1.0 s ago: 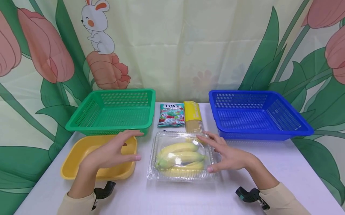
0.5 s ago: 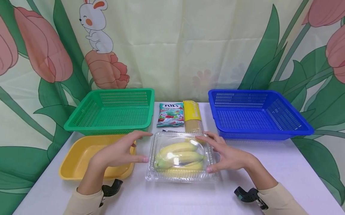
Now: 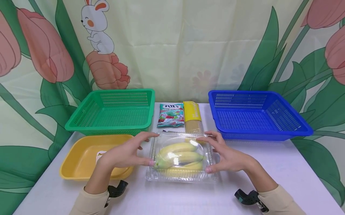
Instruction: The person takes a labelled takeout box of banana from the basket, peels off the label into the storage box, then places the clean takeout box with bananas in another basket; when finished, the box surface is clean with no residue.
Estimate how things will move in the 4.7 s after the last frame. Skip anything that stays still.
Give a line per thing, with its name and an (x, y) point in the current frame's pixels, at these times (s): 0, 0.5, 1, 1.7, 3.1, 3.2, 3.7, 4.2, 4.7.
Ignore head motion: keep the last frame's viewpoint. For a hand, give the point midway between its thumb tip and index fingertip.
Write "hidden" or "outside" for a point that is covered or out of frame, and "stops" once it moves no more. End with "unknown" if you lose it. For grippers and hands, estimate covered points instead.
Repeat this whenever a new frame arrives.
clear plastic takeout box of bananas: (181, 156) (181, 156) (181, 156) (180, 156) (178, 128) (177, 126) (168, 121) (156, 118) (142, 112)
left hand: (158, 149) (162, 152) (162, 155) (163, 155) (156, 130) (156, 130) (149, 127) (137, 122) (122, 116)
right hand: (204, 155) (204, 156) (205, 155) (205, 155) (209, 131) (207, 129) (198, 124) (184, 120) (167, 114)

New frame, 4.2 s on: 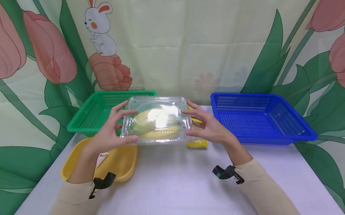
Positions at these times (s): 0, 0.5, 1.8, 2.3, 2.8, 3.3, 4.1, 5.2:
clear plastic takeout box of bananas: (157, 121) (143, 114) (126, 107) (123, 107) (124, 111) (123, 113) (125, 115) (124, 116)
left hand: (138, 124) (123, 118) (103, 103) (101, 102) (104, 107) (105, 108) (112, 116) (113, 117)
right hand: (185, 123) (168, 116) (146, 105) (140, 106) (140, 110) (141, 111) (139, 116) (139, 115)

